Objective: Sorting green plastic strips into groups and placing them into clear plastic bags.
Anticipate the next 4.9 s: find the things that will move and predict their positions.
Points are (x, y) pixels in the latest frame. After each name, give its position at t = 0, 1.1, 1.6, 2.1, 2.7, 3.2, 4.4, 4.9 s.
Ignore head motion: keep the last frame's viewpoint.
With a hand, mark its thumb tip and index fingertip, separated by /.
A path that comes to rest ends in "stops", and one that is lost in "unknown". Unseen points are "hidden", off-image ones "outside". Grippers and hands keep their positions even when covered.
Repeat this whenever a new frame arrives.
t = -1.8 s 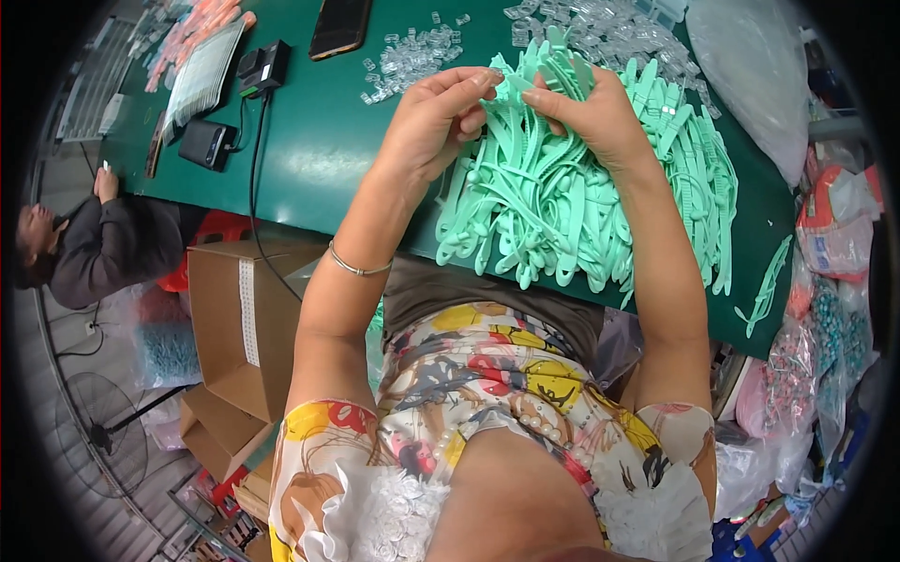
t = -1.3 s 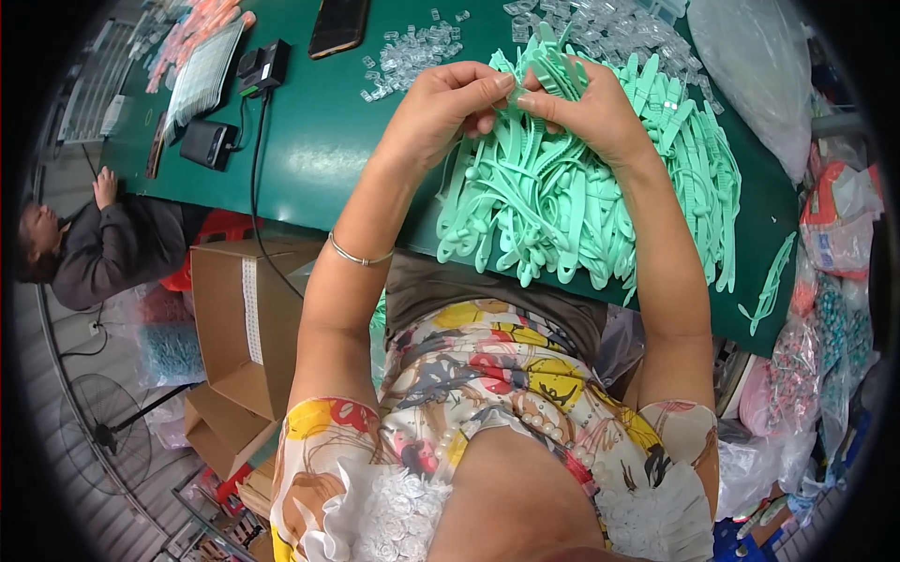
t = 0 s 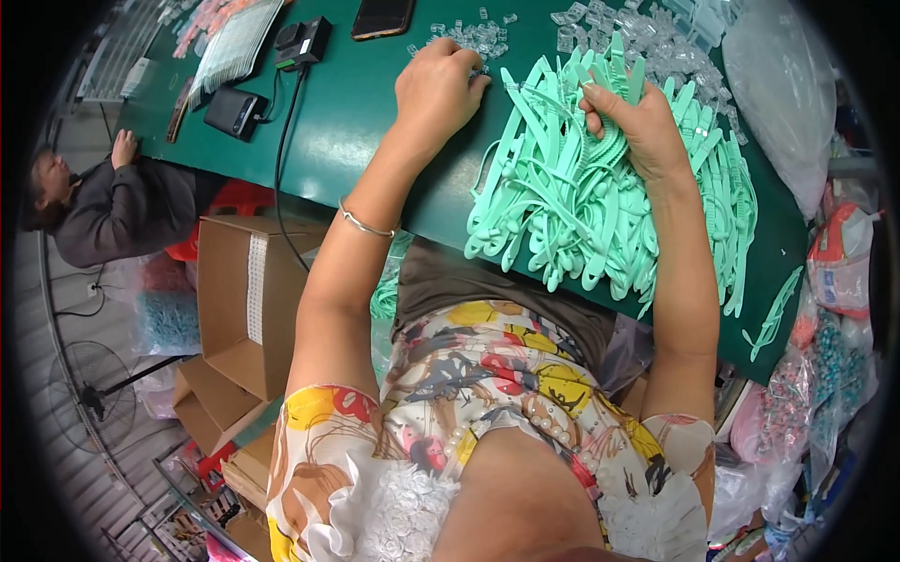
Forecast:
bunch of green plastic strips: (616, 81) (601, 86) (598, 86) (595, 83) (612, 83) (615, 85) (601, 87) (602, 84)
small clear plastic buckle: (477, 73) (559, 88) (569, 87) hidden hidden hidden hidden hidden
small clear plastic buckle: hidden hidden hidden hidden (412, 87) (478, 79) (572, 91) (567, 89)
left hand: (481, 77)/(476, 64) (553, 85)/(555, 79) (570, 83)/(564, 97) (546, 66)/(543, 77) (409, 96)/(399, 83) (473, 92)/(473, 72) (570, 87)/(564, 109) (557, 71)/(558, 93)
right hand: (587, 89)/(583, 91) (569, 103)/(573, 99) (566, 104)/(573, 79) (577, 90)/(574, 93) (587, 86)/(577, 81) (580, 94)/(582, 93) (568, 103)/(578, 89) (569, 102)/(579, 91)

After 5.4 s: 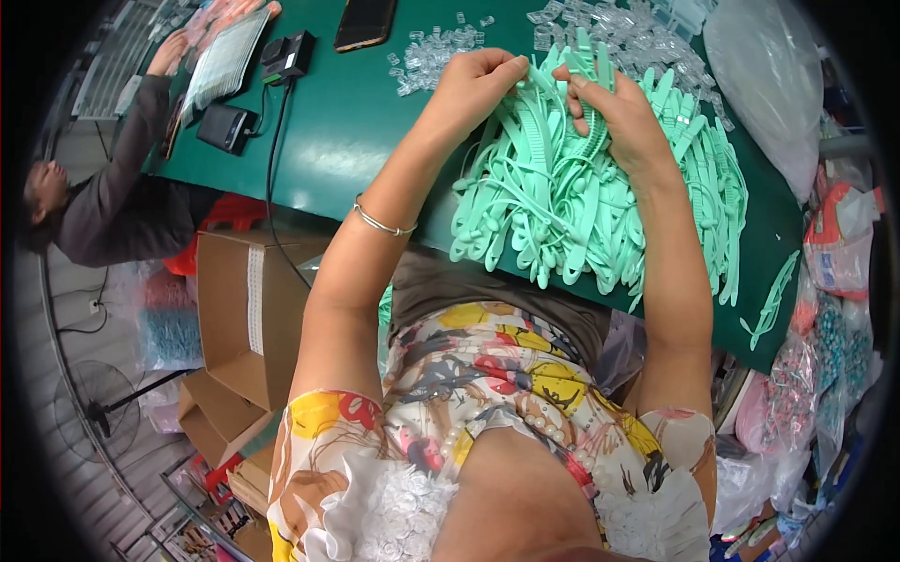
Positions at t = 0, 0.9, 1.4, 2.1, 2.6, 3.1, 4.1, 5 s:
small clear plastic buckle: hidden (426, 97) (424, 98) (498, 74) (533, 86) (548, 86) hidden hidden
left hand: (525, 64)/(523, 75) (418, 102)/(413, 92) (417, 104)/(411, 95) (487, 75)/(497, 73) (524, 82)/(529, 80) (546, 80)/(541, 95) (527, 55)/(526, 68) (425, 106)/(419, 92)
right hand: (574, 79)/(557, 77) (566, 83)/(567, 80) (559, 87)/(564, 85) (549, 95)/(557, 96) (544, 99)/(553, 99) (547, 100)/(555, 86) (569, 75)/(556, 73) (593, 61)/(561, 62)

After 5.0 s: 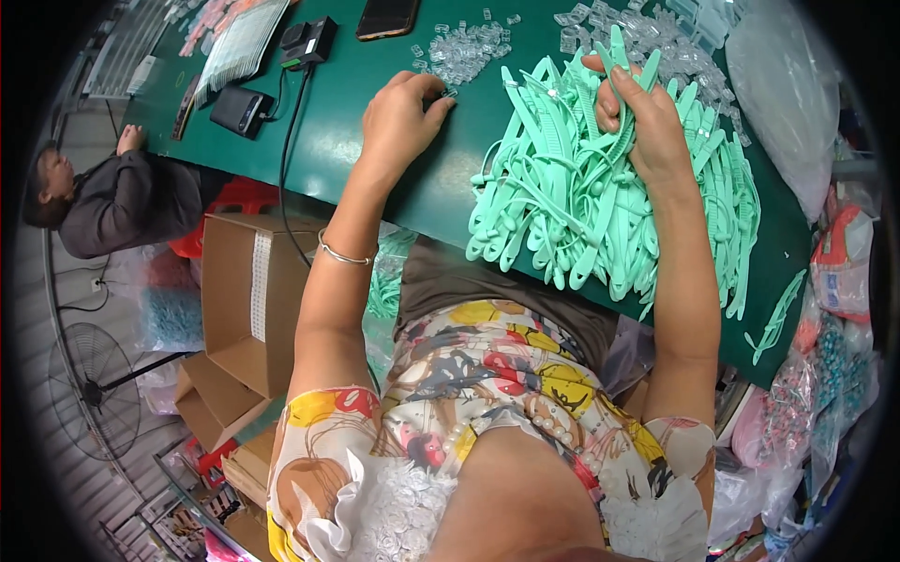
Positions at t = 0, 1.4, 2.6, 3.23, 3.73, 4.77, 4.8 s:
bunch of green plastic strips: (623, 84) (609, 87) (620, 82) (618, 80) (616, 78) (599, 86) (600, 86)
small clear plastic buckle: (450, 93) (568, 85) hidden hidden hidden hidden hidden
small clear plastic buckle: hidden hidden hidden (459, 85) (463, 85) (532, 74) (534, 74)
left hand: (445, 101)/(440, 86) (560, 70)/(561, 85) (457, 84)/(455, 73) (456, 90)/(449, 72) (463, 93)/(452, 80) (523, 76)/(520, 68) (525, 75)/(522, 69)
right hand: (618, 67)/(585, 65) (573, 100)/(582, 90) (602, 74)/(594, 94) (600, 76)/(594, 91) (596, 77)/(590, 92) (572, 95)/(574, 93) (572, 95)/(575, 94)

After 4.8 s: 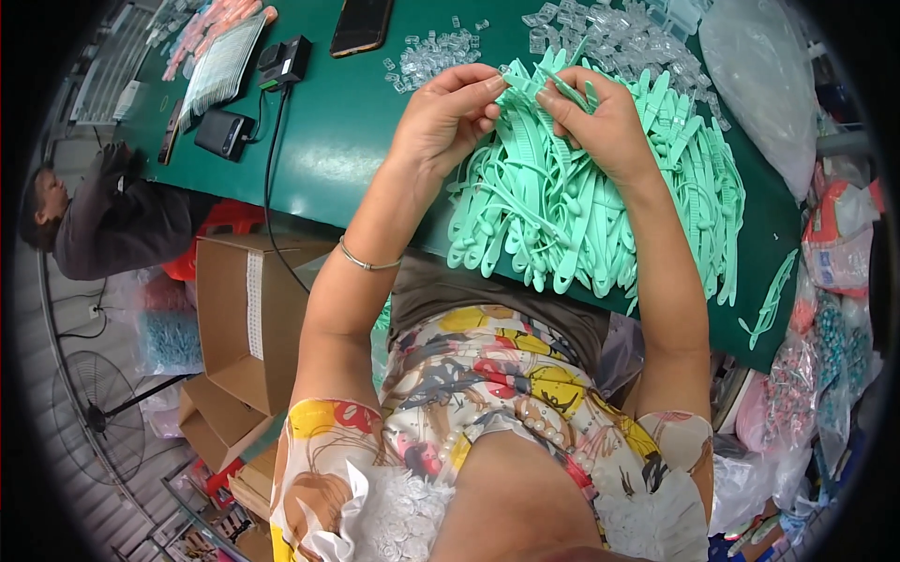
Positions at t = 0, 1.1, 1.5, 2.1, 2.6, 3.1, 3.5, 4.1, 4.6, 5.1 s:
bunch of green plastic strips: (570, 84) (574, 84) (574, 86) (570, 87) (583, 78) (597, 79) (590, 77) (587, 85) (581, 85) (588, 83)
small clear plastic buckle: (503, 79) (535, 83) (539, 88) (538, 95) hidden hidden hidden hidden hidden hidden
small clear plastic buckle: hidden hidden hidden hidden hidden (452, 80) (461, 84) (523, 89) (544, 93) (544, 91)
left hand: (494, 80)/(492, 74) (530, 83)/(523, 93) (535, 81)/(533, 97) (512, 66)/(514, 82) (503, 61)/(504, 76) (452, 80)/(444, 71) (456, 96)/(449, 81) (519, 100)/(516, 79) (523, 106)/(535, 88) (536, 86)/(533, 105)
right hand: (542, 96)/(545, 95) (536, 104)/(541, 80) (541, 104)/(547, 89) (542, 100)/(549, 94) (572, 71)/(553, 69) (584, 61)/(569, 57) (563, 73)/(559, 77) (538, 102)/(556, 91) stops

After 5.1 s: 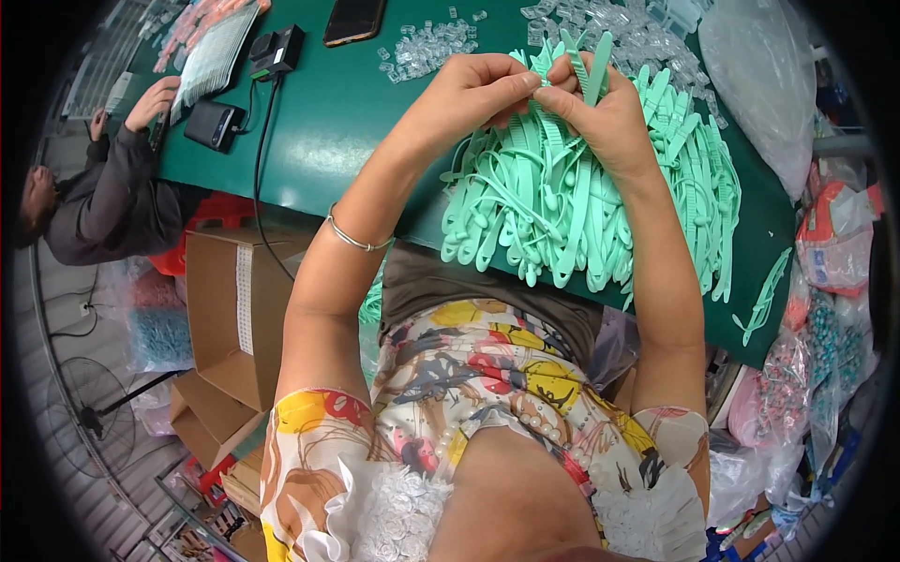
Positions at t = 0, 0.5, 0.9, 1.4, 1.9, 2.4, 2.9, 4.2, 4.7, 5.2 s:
bunch of green plastic strips: (588, 76) (571, 76) (595, 70) (589, 71) (585, 74) (578, 77) (567, 84) (590, 70) (565, 83) (560, 86)
small clear plastic buckle: hidden hidden hidden (451, 78) (445, 72) (515, 69) (525, 78) hidden hidden hidden
small clear plastic buckle: hidden hidden hidden hidden hidden hidden hidden (452, 93) (507, 63) (527, 72)
left hand: (535, 77)/(530, 96) (514, 65)/(521, 80) (483, 54)/(482, 58) (450, 83)/(443, 73) (446, 79)/(437, 69) (511, 74)/(502, 62) (522, 75)/(522, 85) (453, 94)/(445, 84) (495, 56)/(506, 56) (523, 68)/(520, 85)
right hand: (537, 94)/(551, 79) (535, 97)/(551, 86) (577, 62)/(556, 70) (571, 59)/(550, 59) (562, 61)/(547, 65) (537, 89)/(539, 90) (529, 92)/(534, 84) (584, 51)/(560, 53) (536, 87)/(530, 90) (526, 95)/(533, 79)

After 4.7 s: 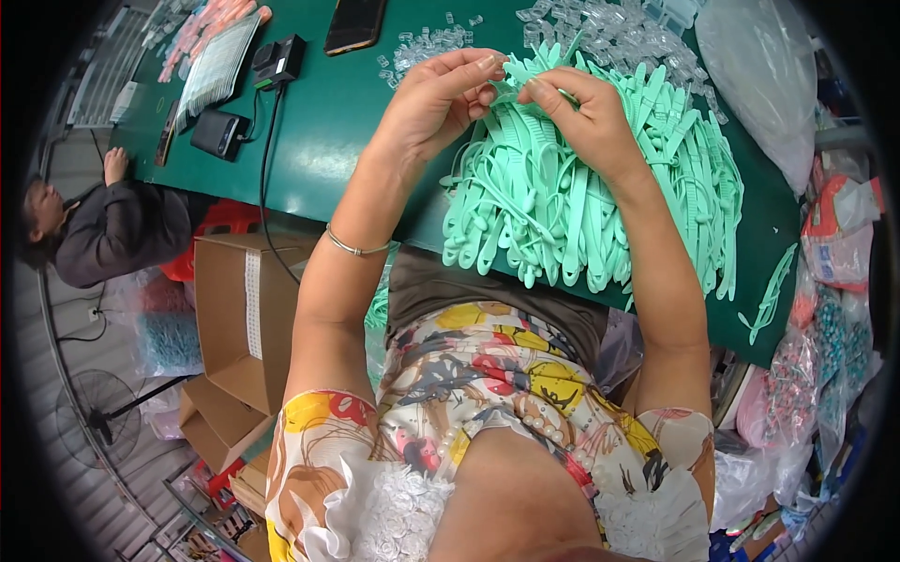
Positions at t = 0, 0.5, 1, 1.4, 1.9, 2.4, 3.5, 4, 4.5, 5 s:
bunch of green plastic strips: (560, 84) (555, 88) (553, 86) (581, 81) (583, 83) (570, 83) (545, 84) (542, 83) (545, 85) (553, 98)
small clear plastic buckle: (502, 66) (522, 75) (530, 85) hidden hidden hidden hidden hidden hidden hidden
small clear plastic buckle: hidden hidden hidden hidden (450, 77) (459, 75) (517, 80) (513, 78) (529, 86) (532, 95)
left hand: (490, 60)/(501, 59) (518, 71)/(516, 88) (491, 44)/(487, 70) (453, 40)/(451, 36) (446, 82)/(445, 66) (454, 81)/(455, 65) (510, 90)/(512, 70) (505, 90)/(505, 68) (517, 97)/(521, 73) (523, 92)/(522, 105)
right hand: (531, 89)/(526, 93) (522, 97)/(528, 82) (537, 95)/(546, 87) (577, 59)/(554, 56) (577, 60)/(552, 41) (558, 69)/(552, 62) (531, 97)/(546, 70) (532, 97)/(546, 70) (534, 97)/(546, 70) (523, 109)/(533, 85)

